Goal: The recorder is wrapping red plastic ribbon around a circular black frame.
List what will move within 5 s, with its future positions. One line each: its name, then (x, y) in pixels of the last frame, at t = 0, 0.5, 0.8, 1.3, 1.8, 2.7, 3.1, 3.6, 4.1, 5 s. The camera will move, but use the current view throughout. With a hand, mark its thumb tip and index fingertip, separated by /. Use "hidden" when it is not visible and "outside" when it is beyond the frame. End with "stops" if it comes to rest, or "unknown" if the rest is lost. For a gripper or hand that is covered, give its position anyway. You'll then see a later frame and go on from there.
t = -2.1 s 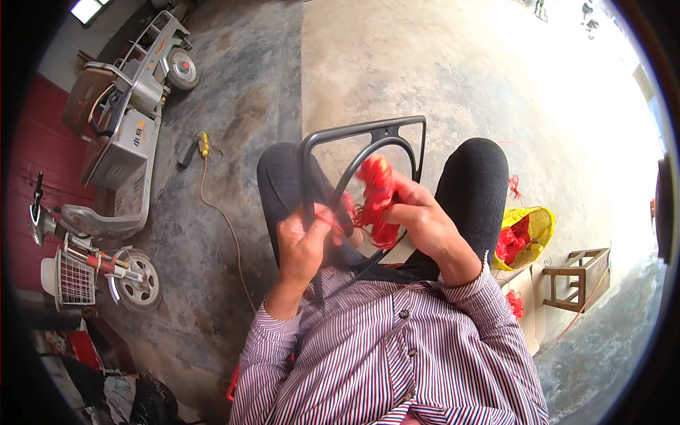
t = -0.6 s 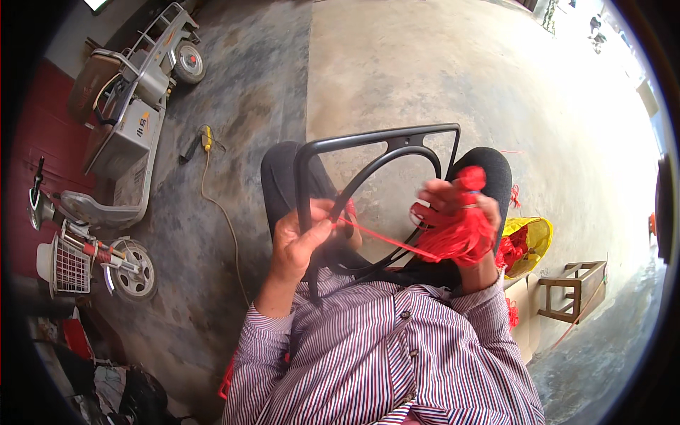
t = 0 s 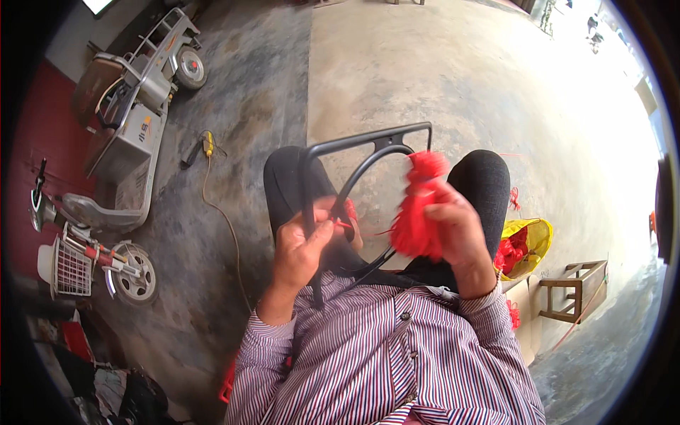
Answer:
black plastic frame with circular opening: (370, 207) (389, 213) (390, 216) (382, 211) (385, 212) (371, 204) (381, 209) (391, 216) (384, 213) (392, 214)
bundle of red plastic ribbon: (421, 207) (349, 220) (357, 223) (421, 227) (388, 218) (460, 197) (359, 215) (362, 222) (408, 208) (373, 225)
left hand: (327, 221)/(331, 217) (341, 233)/(347, 197) (350, 234)/(354, 207) (335, 222)/(340, 224) (352, 229)/(351, 222) (323, 212)/(323, 210) (347, 219)/(339, 189) (356, 237)/(361, 199) (345, 230)/(347, 223) (358, 227)/(355, 219)
right hand: (432, 194)/(415, 181) (404, 185)/(390, 188) (377, 203)/(356, 180) (450, 200)/(422, 192) (361, 218)/(365, 216) (484, 158)/(471, 159) (357, 203)/(360, 176) (394, 183)/(378, 187) (433, 198)/(409, 186) (362, 227)/(370, 216)

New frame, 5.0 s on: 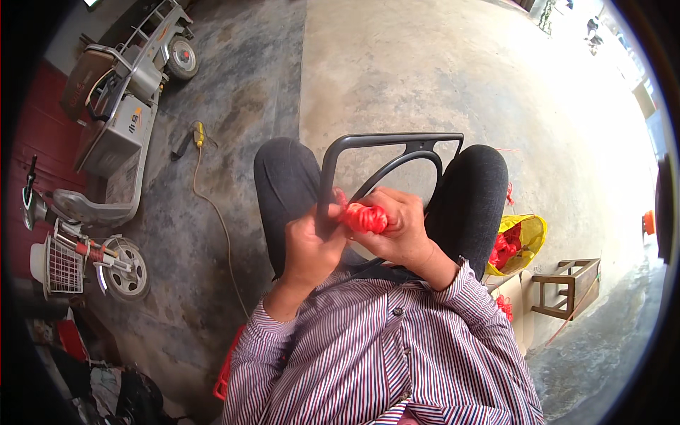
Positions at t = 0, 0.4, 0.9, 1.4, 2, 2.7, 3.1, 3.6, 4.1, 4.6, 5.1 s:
black plastic frame with circular opening: (387, 208) (378, 206) (368, 200) (368, 197) (382, 209) (372, 206) (373, 203) (362, 203) (383, 208) (387, 214) (366, 201)
bundle of red plastic ribbon: (367, 220) (407, 213) (454, 210) (421, 186) (353, 215) (411, 228) (389, 251) (405, 195) (368, 208) (366, 202) (427, 239)
left hand: (351, 221)/(348, 213) (333, 215)/(334, 216) (312, 208)/(315, 209) (320, 217)/(320, 211) (353, 235)/(348, 188) (332, 225)/(329, 216) (334, 222)/(330, 202) (325, 214)/(323, 207) (345, 232)/(349, 207) (347, 250)/(358, 209) (330, 223)/(323, 206)
right hand: (355, 221)/(364, 210) (390, 214)/(384, 203) (485, 164)/(469, 178) (437, 176)/(422, 153) (393, 192)/(374, 195) (432, 210)/(394, 182) (409, 265)/(369, 243) (419, 183)/(402, 168) (388, 192)/(369, 181) (373, 162)/(352, 165) (459, 231)/(409, 206)

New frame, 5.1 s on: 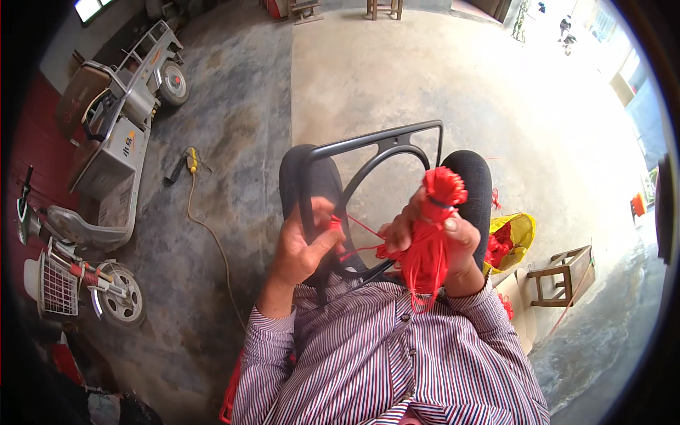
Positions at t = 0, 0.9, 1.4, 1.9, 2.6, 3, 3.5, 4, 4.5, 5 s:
black plastic frame with circular opening: (372, 207) (369, 207) (374, 202) (366, 206) (337, 205) (351, 205) (380, 205) (365, 208) (343, 204) (367, 207)
bundle of red plastic ribbon: (432, 232) (349, 211) (349, 225) (412, 213) (532, 224) (404, 209) (354, 211) (403, 211) (520, 225) (384, 218)
left hand: (340, 229)/(332, 215) (340, 231)/(336, 200) (345, 238)/(344, 203) (333, 228)/(324, 221) (302, 223)/(296, 215) (321, 225)/(319, 218) (352, 236)/(351, 203) (333, 232)/(328, 226) (310, 225)/(305, 214) (334, 226)/(328, 213)
right hand: (459, 221)/(414, 204) (365, 192)/(351, 189) (351, 187)/(337, 194) (429, 200)/(404, 182) (552, 194)/(540, 187) (419, 214)/(400, 181) (389, 189)/(375, 190) (413, 197)/(402, 194) (553, 192)/(535, 201) (392, 217)/(381, 183)

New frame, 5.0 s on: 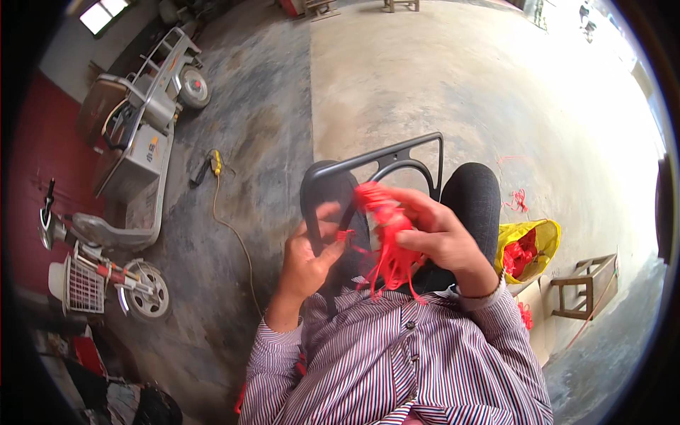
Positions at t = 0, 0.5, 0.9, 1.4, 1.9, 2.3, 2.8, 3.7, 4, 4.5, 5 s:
black plastic frame with circular opening: (375, 220) (393, 223) (400, 227) (377, 223) (347, 217) (361, 218) (386, 223) (373, 223) (365, 220) (377, 221) (389, 223)
bundle of red plastic ribbon: (389, 234) (370, 245) (386, 217) (413, 220) (525, 255) (467, 209) (372, 226) (452, 218) (502, 242) (400, 235) (381, 230)
left hand: (341, 239)/(336, 225) (363, 265)/(370, 233) (367, 267)/(378, 238) (343, 246)/(337, 240) (314, 235)/(311, 220) (337, 235)/(333, 226) (360, 247)/(361, 222) (337, 244)/(336, 237) (330, 236)/(326, 219) (345, 238)/(343, 226) (364, 247)/(360, 236)
right hand: (397, 233)/(387, 197) (399, 204)/(378, 209) (404, 184)/(381, 184) (423, 207)/(412, 201) (565, 220)/(531, 205) (486, 184)/(470, 176) (402, 197)/(388, 204) (474, 218)/(464, 202) (549, 211)/(516, 224) (402, 237)/(392, 182) (407, 195)/(389, 204)

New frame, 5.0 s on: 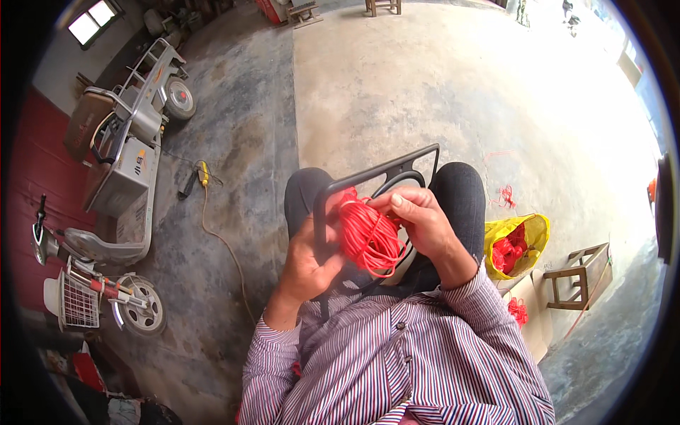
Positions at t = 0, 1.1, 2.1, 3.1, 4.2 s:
black plastic frame with circular opening: (374, 226) (349, 224) (382, 231) (343, 223) (372, 227)
bundle of red plastic ribbon: (367, 234) (467, 249) (363, 235) (464, 221) (347, 239)
left hand: (350, 252)/(346, 241) (314, 241)/(309, 224) (356, 275)/(358, 252) (306, 242)/(304, 230) (349, 270)/(334, 207)
right hand: (391, 197)/(374, 208) (488, 204)/(462, 215) (360, 197)/(339, 205) (477, 188)/(462, 197) (384, 209)/(372, 216)

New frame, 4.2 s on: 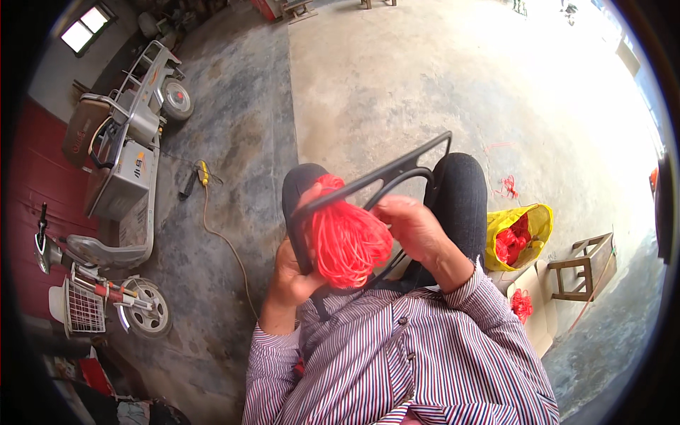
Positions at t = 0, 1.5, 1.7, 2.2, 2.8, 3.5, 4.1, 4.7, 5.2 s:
black plastic frame with circular opening: (370, 223) (365, 217) (372, 222) (366, 223) (333, 216) (338, 217) (349, 216) (346, 214) (367, 220)
bundle of red plastic ribbon: (344, 236) (361, 224) (348, 237) (402, 216) (532, 221) (409, 222) (346, 228) (379, 210) (359, 241)
left hand: (347, 267)/(330, 203) (345, 249)/(341, 223) (346, 261)/(345, 215) (332, 257)/(327, 246) (295, 242)/(292, 228) (310, 242)/(308, 228) (308, 222)/(313, 225) (253, 222)/(307, 219) (325, 225)/(340, 218)
right hand: (382, 203)/(370, 210) (357, 217)/(352, 190) (396, 196)/(374, 205) (413, 204)/(401, 197) (552, 181)/(540, 194) (404, 209)/(395, 196) (325, 234)/(327, 234) (372, 190)/(367, 187) (340, 217)/(344, 197)

